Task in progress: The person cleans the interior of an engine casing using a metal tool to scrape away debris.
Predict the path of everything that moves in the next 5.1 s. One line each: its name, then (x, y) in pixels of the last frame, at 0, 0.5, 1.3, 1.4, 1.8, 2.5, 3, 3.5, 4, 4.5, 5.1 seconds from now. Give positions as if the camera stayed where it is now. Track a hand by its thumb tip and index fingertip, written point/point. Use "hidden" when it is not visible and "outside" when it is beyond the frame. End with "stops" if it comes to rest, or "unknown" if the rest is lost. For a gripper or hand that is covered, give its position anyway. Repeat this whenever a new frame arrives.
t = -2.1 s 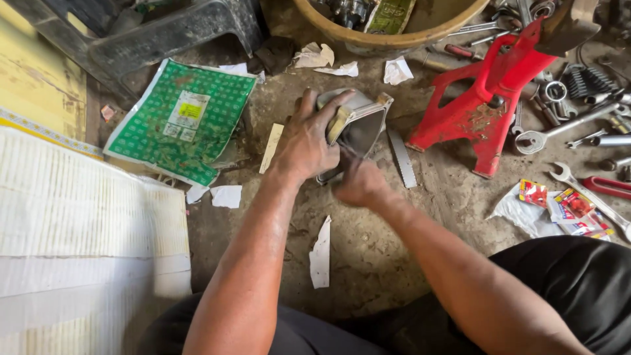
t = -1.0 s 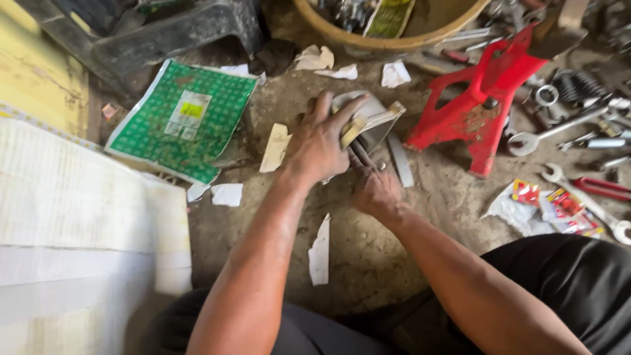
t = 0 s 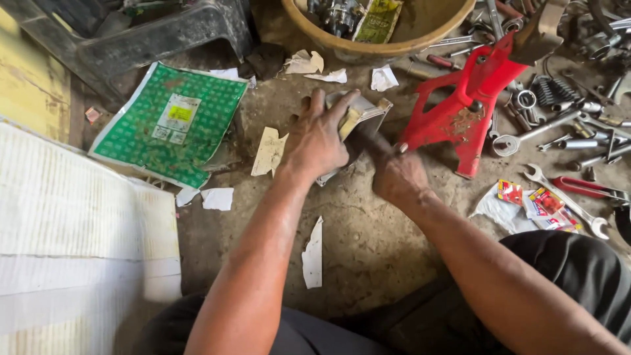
small dark scraping tool: (369, 141) (382, 132) (356, 173) (341, 185) (335, 183) (349, 173) (356, 156) (352, 154) (348, 153) (350, 151) hidden
left hand: (337, 152)/(352, 93) (350, 137)/(368, 78) (348, 153)/(369, 104) (341, 160)/(355, 101) (336, 159)/(348, 93) (332, 153)/(355, 98) (332, 148)/(353, 93) (330, 152)/(348, 93) (336, 150)/(348, 93) (325, 154)/(344, 96) (332, 147)/(351, 95)
right hand: (383, 168)/(371, 126) (376, 177)/(372, 134) (342, 195)/(351, 159) (329, 209)/(327, 171) (348, 213)/(334, 173) (344, 204)/(350, 156) (346, 190)/(354, 186) (333, 199)/(358, 186) (345, 197)/(352, 178) (340, 178)/(349, 165) (340, 187)/(342, 181)

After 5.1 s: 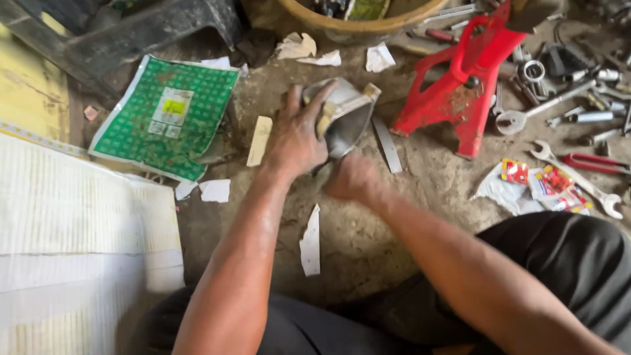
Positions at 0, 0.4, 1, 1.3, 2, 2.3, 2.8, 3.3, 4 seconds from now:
grey metal engine casing: (342, 118) (340, 115) (343, 117) (331, 138) (329, 136) (331, 136) (332, 131) (333, 130) (334, 137)
left hand: (317, 137)/(332, 82) (314, 138)/(329, 79) (319, 136)/(328, 77) (333, 150)/(341, 77) (318, 141)/(321, 97) (311, 143)/(318, 100) (315, 132)/(330, 92) (317, 132)/(331, 89) (321, 135)/(333, 94)
right hand: (331, 177)/(334, 171) (338, 172)/(334, 147) (331, 194)/(339, 185) (342, 185)/(334, 163) (330, 186)/(328, 177) (339, 182)/(334, 170) (341, 191)/(337, 178) (351, 170)/(347, 157) (355, 189)/(347, 175)

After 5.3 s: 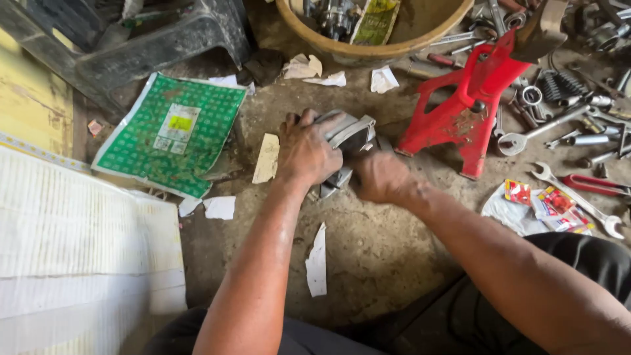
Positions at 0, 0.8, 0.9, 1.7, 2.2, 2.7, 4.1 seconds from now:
small dark scraping tool: (353, 155) (351, 181) (354, 163) (349, 175) (337, 189) (338, 183) (340, 184)
right hand: (357, 182)/(347, 172) (337, 203)/(336, 172) (342, 195)/(344, 168) (326, 206)/(338, 161) (316, 227)/(330, 173) (323, 216)/(329, 175) (342, 205)/(334, 182)

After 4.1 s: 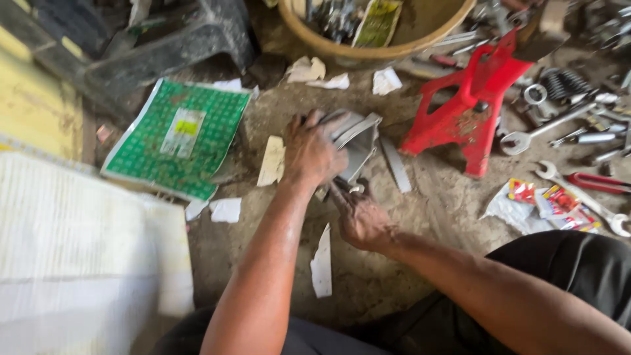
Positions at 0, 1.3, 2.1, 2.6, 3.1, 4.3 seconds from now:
small dark scraping tool: (340, 189) (350, 182) hidden hidden (343, 172) (356, 160)
left hand: (340, 154)/(347, 113) (339, 154)/(346, 113) (340, 153)/(347, 118) (355, 173)/(316, 99) (341, 134)/(323, 97) (337, 139)/(326, 97)
right hand: (342, 211)/(334, 187) (349, 200)/(345, 184) (349, 192)/(342, 184) (317, 191)/(320, 176) (350, 206)/(334, 166) (372, 182)/(357, 152)

